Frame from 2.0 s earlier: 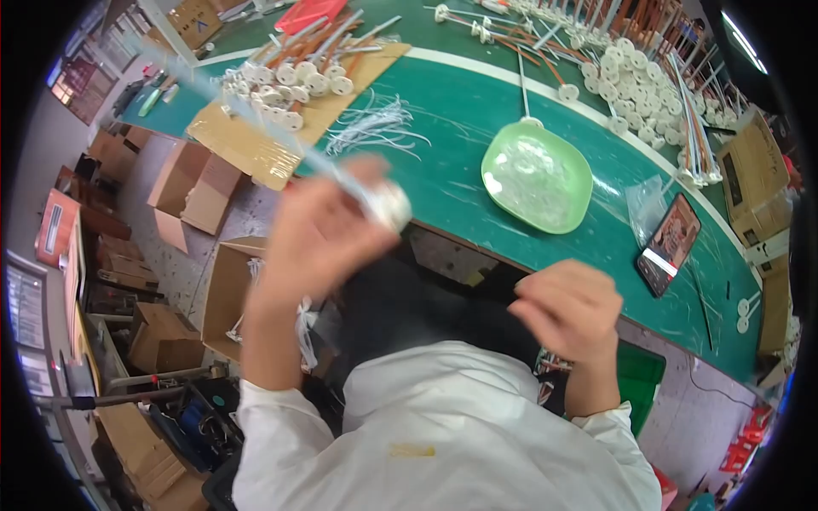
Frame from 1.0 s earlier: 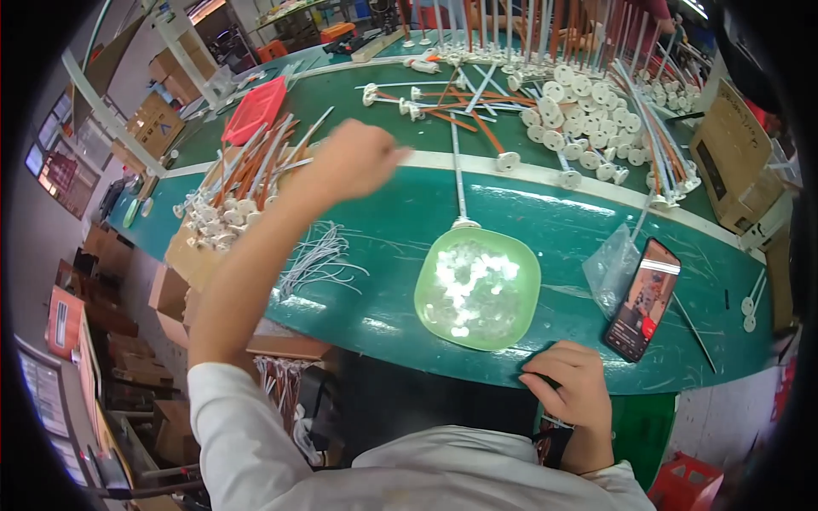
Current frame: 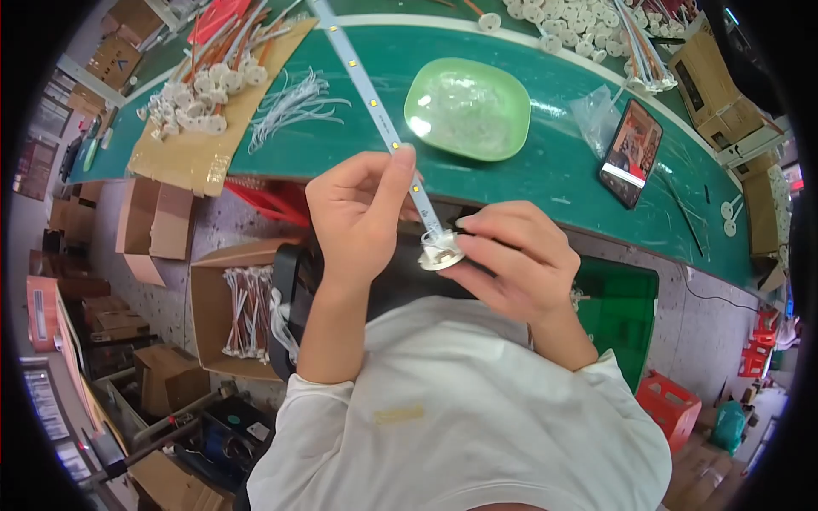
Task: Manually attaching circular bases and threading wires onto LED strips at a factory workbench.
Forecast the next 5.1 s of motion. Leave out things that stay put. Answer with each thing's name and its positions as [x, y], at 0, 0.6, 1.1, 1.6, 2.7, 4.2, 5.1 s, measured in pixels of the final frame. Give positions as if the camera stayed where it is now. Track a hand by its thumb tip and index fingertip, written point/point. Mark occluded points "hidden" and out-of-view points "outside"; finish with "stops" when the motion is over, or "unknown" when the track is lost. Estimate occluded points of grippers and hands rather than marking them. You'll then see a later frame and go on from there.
LED strip with round white base: [386, 130] [438, 167] [448, 174] [446, 177] [438, 174] [351, 138] [298, 209]
left hand: [408, 153]/[420, 171] [471, 293]/[469, 229] [458, 275]/[468, 225] [468, 294]/[468, 231] [468, 282]/[461, 235] [428, 277]/[416, 228] [427, 306]/[410, 236]
right hand: [451, 262]/[471, 237] [465, 283]/[486, 267] [489, 270]/[492, 263] [492, 288]/[496, 260] [539, 200]/[532, 199] [491, 128]/[482, 118] [509, 108]/[508, 92]

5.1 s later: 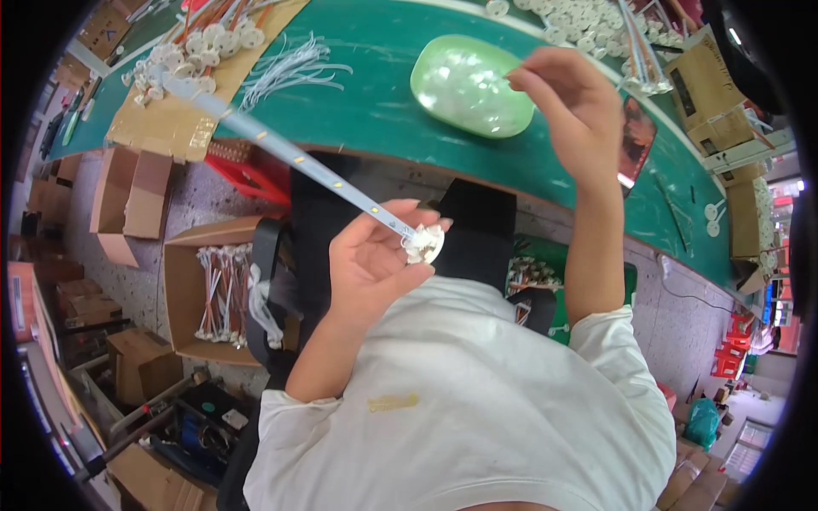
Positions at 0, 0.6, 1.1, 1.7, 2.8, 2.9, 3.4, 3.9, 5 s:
LED strip with round white base: [297, 158] [329, 258] [332, 236] [333, 231] [177, 19] [173, 18] hidden hidden hidden
orange-backed LED strip with round white base: [496, 8] [496, 8] [496, 8] [496, 8] [496, 8] [496, 8] outside outside [500, 51]
left hand: [429, 273]/[413, 198] [402, 294]/[386, 225] [392, 316]/[398, 239] [413, 284]/[393, 223] [188, 32]/[183, 38] [188, 34]/[184, 32] [357, 41]/[351, 31] [425, 95]/[422, 87] [489, 187]/[523, 160]
right hand: [526, 78]/[525, 62] [438, 274]/[438, 265] [443, 283]/[441, 269] [464, 255]/[462, 254] [548, 143]/[557, 136] [556, 143]/[564, 136] outside/[502, 1] [496, 20]/[503, 36] [526, 196]/[541, 188]

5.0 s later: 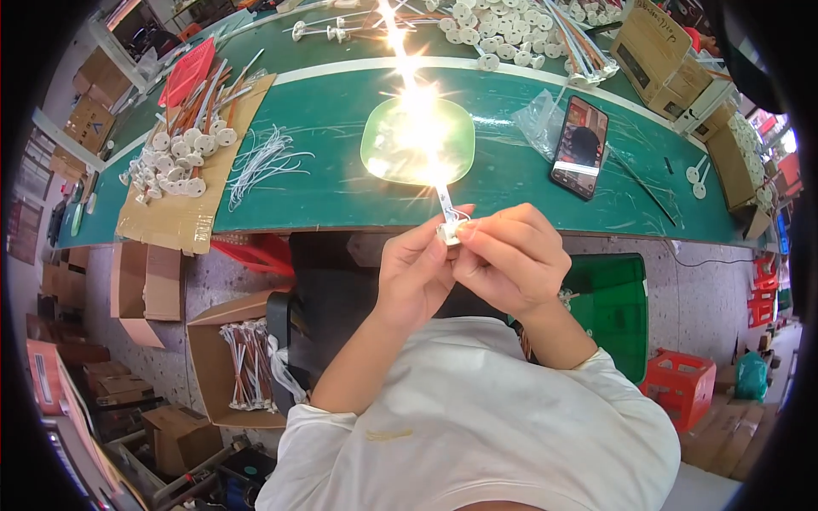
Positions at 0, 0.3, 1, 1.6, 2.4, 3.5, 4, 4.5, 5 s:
orange-backed LED strip with round white base: [417, 115] [416, 127] [276, 226] [260, 249] outside outside outside outside outside
left hand: [433, 241]/[466, 205] [428, 236]/[471, 202] [391, 294]/[379, 244] [377, 301]/[373, 263] [406, 38]/[402, 20] outside outside outside outside
right hand: [471, 238]/[473, 231] [471, 238]/[473, 231] [422, 147]/[415, 135] [427, 150]/[424, 139] [408, 117]/[405, 115] outside outside outside outside

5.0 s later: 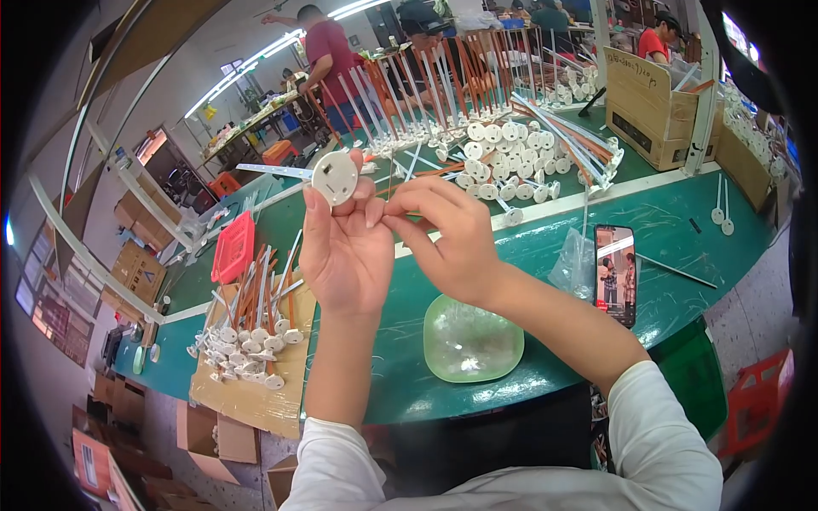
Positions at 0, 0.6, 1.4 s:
orange-backed LED strip with round white base: [294, 172] [313, 208] [328, 224]
left hand: [300, 196]/[330, 155] [377, 227]/[364, 159] [392, 218]/[384, 166]
right hand: [398, 221]/[397, 208] [426, 207]/[430, 195] [429, 203]/[433, 192]

